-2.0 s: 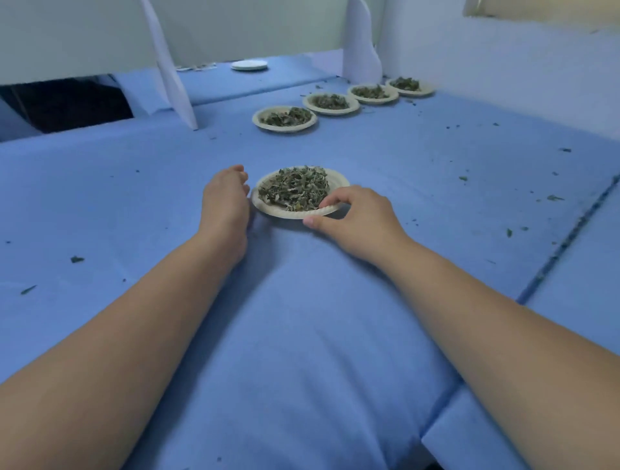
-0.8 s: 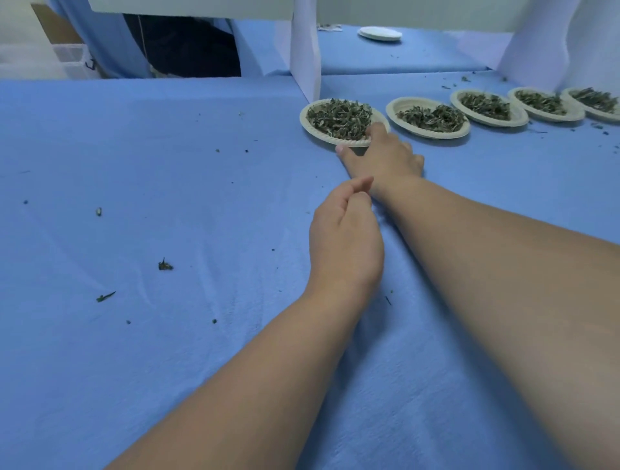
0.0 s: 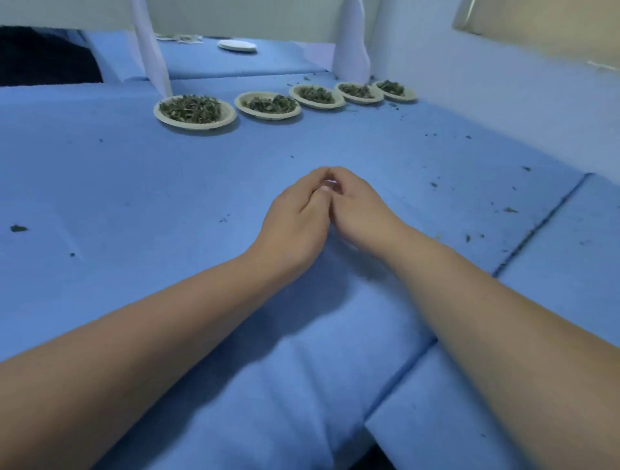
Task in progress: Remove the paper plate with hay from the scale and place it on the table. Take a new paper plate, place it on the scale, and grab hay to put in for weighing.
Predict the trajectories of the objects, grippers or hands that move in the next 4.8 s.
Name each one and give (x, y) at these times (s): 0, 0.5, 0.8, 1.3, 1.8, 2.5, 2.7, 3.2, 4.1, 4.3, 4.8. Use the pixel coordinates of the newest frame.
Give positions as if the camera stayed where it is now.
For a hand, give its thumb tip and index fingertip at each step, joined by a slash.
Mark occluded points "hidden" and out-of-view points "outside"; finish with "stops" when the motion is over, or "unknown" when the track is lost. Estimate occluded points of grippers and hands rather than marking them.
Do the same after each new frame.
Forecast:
left hand: (321, 191)/(354, 182) outside outside outside outside outside outside outside outside outside outside
right hand: (320, 193)/(307, 183) outside outside outside outside outside outside outside outside outside outside

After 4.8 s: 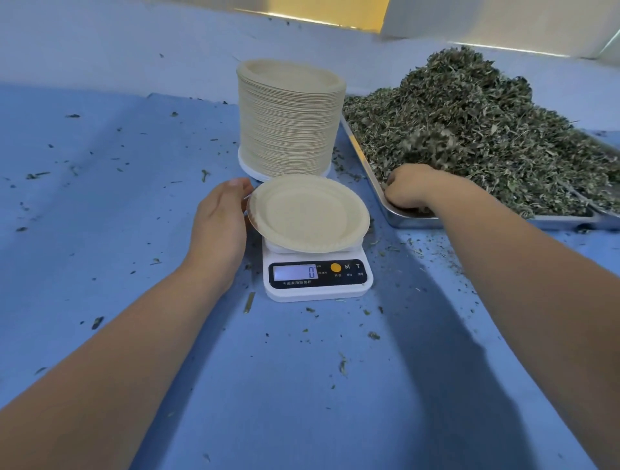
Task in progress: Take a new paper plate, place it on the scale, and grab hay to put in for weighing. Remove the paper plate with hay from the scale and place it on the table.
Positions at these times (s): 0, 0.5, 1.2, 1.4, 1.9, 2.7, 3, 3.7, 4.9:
beige paper plate: (309, 212) (309, 212) (309, 212) (309, 212) (309, 212) (309, 212) (309, 212) (305, 212) outside
handful of dried green hay: hidden hidden (399, 174) (401, 172) (376, 134) (315, 212) (315, 212) (310, 211) outside
left hand: (238, 186)/(257, 186) (232, 187)/(252, 183) (231, 186)/(251, 183) (232, 187)/(250, 183) (235, 187)/(253, 184) (235, 187)/(254, 189) (234, 187)/(252, 184) (250, 186)/(269, 189) outside
right hand: (393, 188)/(397, 196) (387, 184)/(392, 194) (389, 164)/(404, 187) (392, 161)/(399, 180) (360, 117)/(358, 136) (368, 176)/(358, 179) (376, 186)/(368, 189) (361, 193)/(358, 196) outside

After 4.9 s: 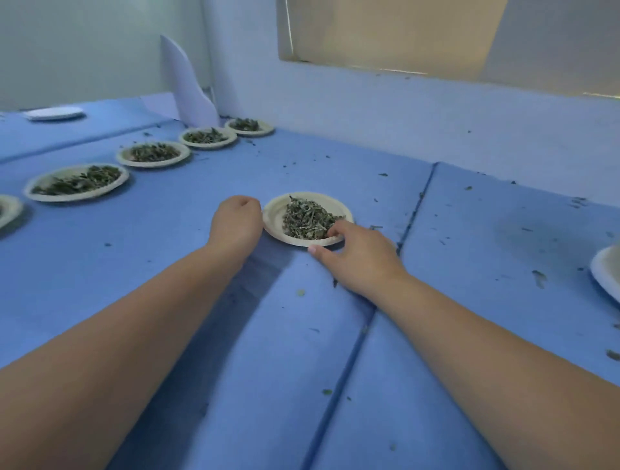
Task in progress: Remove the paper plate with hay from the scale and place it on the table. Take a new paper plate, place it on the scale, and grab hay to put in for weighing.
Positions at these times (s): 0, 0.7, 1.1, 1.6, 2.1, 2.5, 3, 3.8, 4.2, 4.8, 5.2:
beige paper plate: (308, 218) (286, 146) (285, 142) (291, 141) (292, 139) stops
handful of dried green hay: (310, 218) (283, 143) (284, 138) (288, 137) (290, 135) (290, 134) (295, 134) stops
left hand: (251, 208)/(259, 205) (219, 180)/(226, 168) (220, 179)/(229, 170) (222, 181)/(231, 172) (223, 182)/(231, 173) (226, 182)/(234, 173) (227, 184)/(235, 174) (267, 209)/(276, 204) (341, 268)/(340, 249) (546, 336)/(561, 291) outside
right hand: (310, 242)/(327, 237) (279, 155)/(297, 151) (272, 151)/(275, 156) (278, 150)/(284, 156) (274, 155)/(287, 154) (270, 156)/(274, 155) (265, 156)/(279, 149) (301, 215)/(317, 198) (341, 263)/(348, 237) (600, 338)/(562, 290) outside

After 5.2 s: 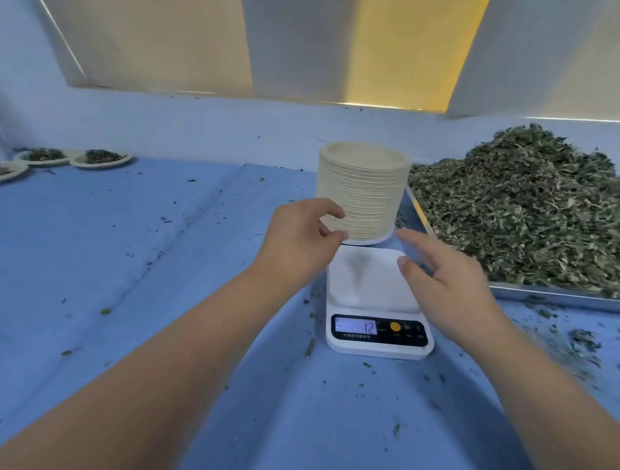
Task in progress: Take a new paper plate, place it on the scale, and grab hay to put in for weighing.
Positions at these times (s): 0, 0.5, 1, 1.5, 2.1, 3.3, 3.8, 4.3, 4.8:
beige paper plate: (365, 156) (365, 156) (370, 155) (370, 149) (387, 231) (369, 269) stops
left hand: (339, 232)/(343, 218) (346, 177)/(364, 164) (345, 170)/(367, 156) (342, 155)/(365, 139) (331, 224)/(347, 211) (301, 280)/(313, 235) (299, 281)/(313, 241) (302, 254)/(318, 241) (320, 240)/(327, 230)
right hand: (402, 257)/(394, 228) (439, 266)/(436, 243) (436, 267)/(431, 243) (434, 268)/(429, 244) (436, 256)/(450, 225) (449, 279)/(431, 252) (446, 280)/(428, 252) (450, 273)/(435, 244) (479, 254)/(497, 248)

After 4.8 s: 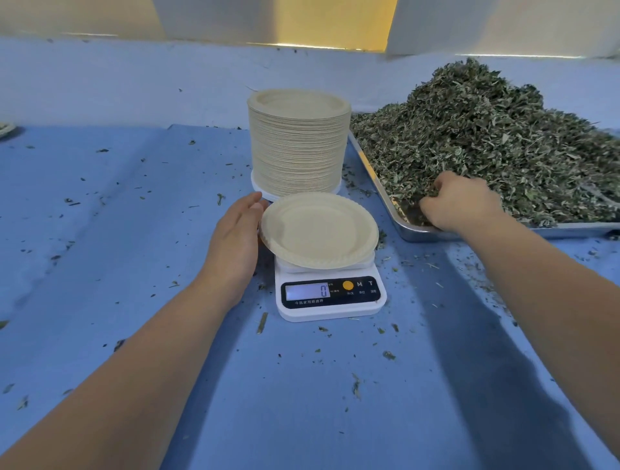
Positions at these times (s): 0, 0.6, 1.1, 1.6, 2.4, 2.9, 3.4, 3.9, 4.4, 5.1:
handful of dried green hay: hidden hidden (409, 198) (414, 175) (335, 191) (316, 232) stops
left hand: (261, 204)/(269, 193) (256, 207)/(268, 197) (253, 209)/(270, 200) stops
right hand: (426, 201)/(442, 193) (412, 196)/(418, 198) (401, 205)/(410, 201) (406, 176)/(405, 174) (319, 177)/(315, 170) (355, 187)/(350, 173) (390, 208)/(408, 234) (410, 202)/(431, 220) (382, 190)/(398, 203) (374, 204)/(403, 224)

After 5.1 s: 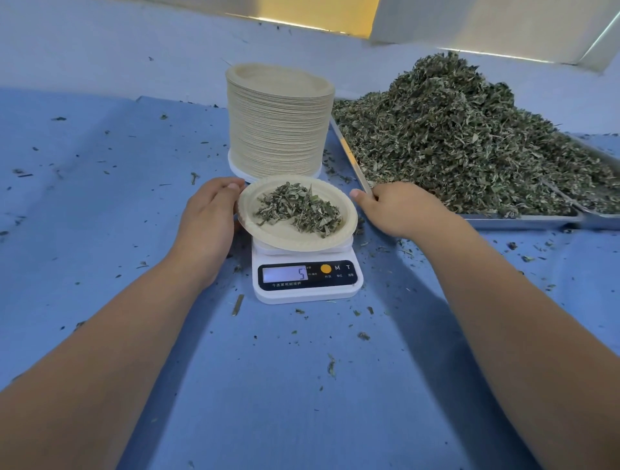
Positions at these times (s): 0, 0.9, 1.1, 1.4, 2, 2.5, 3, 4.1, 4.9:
small bunch of dried green hay: hidden (328, 139) (278, 155) (263, 173) (286, 202) stops
left hand: (231, 187)/(249, 183) (232, 187)/(249, 183) (232, 187)/(251, 183) (233, 188)/(252, 185) (234, 186)/(251, 182) (243, 186)/(252, 180) (255, 183)/(259, 175) (283, 201)/(258, 171) (258, 195)/(250, 158)
right hand: (354, 190)/(382, 211) (300, 124)/(326, 162) (244, 152)/(269, 164) (241, 163)/(261, 181) (265, 142)/(285, 170) (371, 154)/(378, 182) (373, 178)/(373, 207) (303, 209)/(306, 188) (390, 163)/(386, 161)

